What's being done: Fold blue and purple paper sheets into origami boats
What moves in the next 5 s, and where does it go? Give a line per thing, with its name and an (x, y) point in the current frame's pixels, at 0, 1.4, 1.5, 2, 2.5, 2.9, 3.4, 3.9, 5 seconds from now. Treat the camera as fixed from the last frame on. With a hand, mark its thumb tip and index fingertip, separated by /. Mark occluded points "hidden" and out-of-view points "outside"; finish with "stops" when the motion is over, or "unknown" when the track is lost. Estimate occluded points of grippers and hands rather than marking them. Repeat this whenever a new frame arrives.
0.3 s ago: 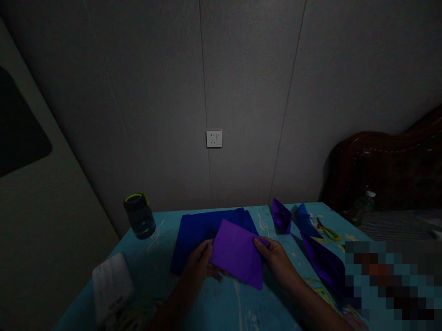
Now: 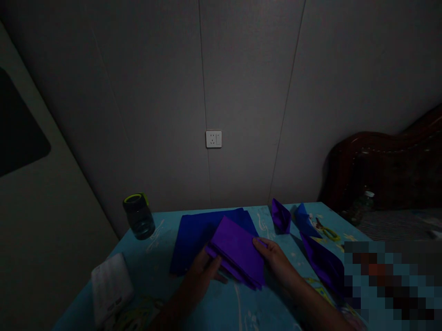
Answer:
purple origami paper sheet: (237, 252) (237, 281) (237, 285) (233, 289) (235, 288) stops
left hand: (222, 254)/(221, 241) (217, 271)/(229, 253) (217, 280)/(236, 261) (234, 293)/(241, 279) (233, 294)/(240, 289) (234, 299)/(242, 287) outside/(240, 287) outside/(241, 281) (227, 296)/(240, 290)
right hand: (253, 239)/(244, 244) (252, 262)/(240, 249) (251, 265)/(237, 253) (239, 284)/(229, 269) (242, 318)/(232, 285) (247, 316)/(231, 283) (246, 321)/(234, 292) (264, 321)/(234, 285) (245, 288)/(245, 284)

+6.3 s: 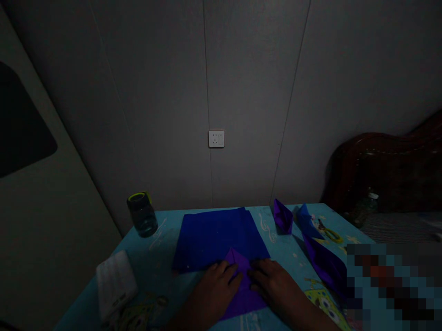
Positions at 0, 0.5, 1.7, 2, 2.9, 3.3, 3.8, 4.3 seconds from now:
purple origami paper sheet: (242, 285) (242, 290) (234, 256) (236, 253) (236, 248) stops
left hand: (237, 289)/(244, 275) (231, 285)/(242, 268) (209, 248)/(214, 242) (215, 246)/(217, 240) (211, 248)/(216, 238) (212, 246)/(217, 239) (213, 244)/(212, 241) (211, 245)/(212, 239)
right hand: (255, 287)/(247, 276) (259, 278)/(252, 278) (258, 245)/(251, 239) (262, 242)/(255, 235) (264, 243)/(257, 235) (262, 239)/(258, 231) (264, 241)/(261, 239) (264, 242)/(264, 242)

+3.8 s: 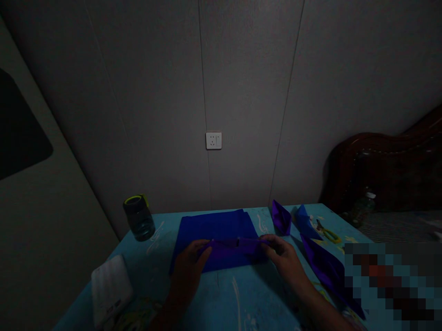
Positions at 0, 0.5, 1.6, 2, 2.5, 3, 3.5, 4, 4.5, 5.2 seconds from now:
purple origami paper sheet: (235, 250) (236, 251) (237, 244) (238, 245) (237, 243) (235, 236) (232, 235) (233, 238) (231, 240) (232, 248)
left hand: (210, 247)/(210, 243) (208, 248)/(209, 242) (206, 244)/(207, 244) (208, 245)/(210, 246) (211, 244)/(214, 246) (209, 245)/(212, 239) (208, 243)/(206, 239) (213, 250)/(210, 237) (216, 261)/(219, 241) (216, 262)/(217, 244)
right hand: (261, 243)/(259, 241) (261, 244)/(262, 244) (262, 243)/(258, 245) (261, 242)/(257, 247) (262, 242)/(260, 251) (263, 239)/(260, 231) (259, 243)/(257, 241) (259, 245)/(255, 240) (249, 256)/(246, 243) (260, 260)/(249, 245)

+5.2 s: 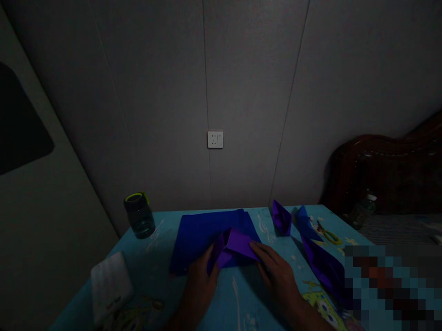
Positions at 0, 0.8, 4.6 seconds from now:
purple origami paper sheet: (232, 247) (233, 259) (224, 263)
left hand: (216, 261)/(217, 243) (214, 269)/(217, 246) (224, 269)/(222, 256)
right hand: (261, 260)/(250, 245) (252, 277)/(247, 253) (229, 315)/(223, 279)

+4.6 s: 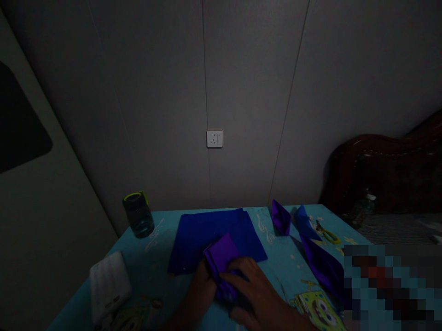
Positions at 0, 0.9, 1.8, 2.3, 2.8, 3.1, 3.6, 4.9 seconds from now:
purple origami paper sheet: (223, 263) (223, 262) (224, 257) (224, 253) (222, 244) (227, 241) (233, 243) (230, 247)
left hand: (223, 268)/(221, 255) (221, 265)/(221, 254) (221, 262)/(221, 253) (222, 262)/(224, 253) (223, 266)/(226, 246) (222, 268)/(229, 248) (227, 267)/(231, 249) (223, 266)/(226, 245)
right hand: (227, 314)/(221, 278) (232, 286)/(234, 284) (230, 288)/(229, 279) (234, 279)/(234, 268) (232, 280)/(225, 256) (235, 277)/(233, 248) (248, 250)/(238, 248) (242, 273)/(231, 260)

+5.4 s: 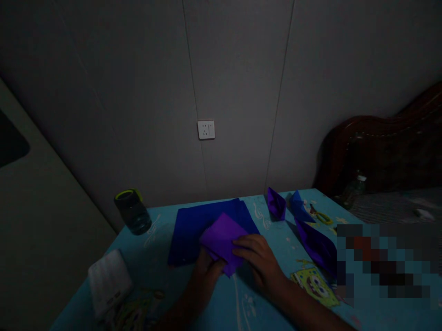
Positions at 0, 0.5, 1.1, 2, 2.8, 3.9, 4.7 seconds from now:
purple origami paper sheet: (225, 242) (229, 259) (226, 251) (225, 247) (236, 247) (230, 247) (227, 246)
right hand: (247, 260)/(233, 252) (249, 250)/(241, 250) (247, 258)/(230, 246) (244, 262)/(232, 252) (251, 241)/(247, 237) (246, 246)/(241, 240) (242, 257)/(239, 243)

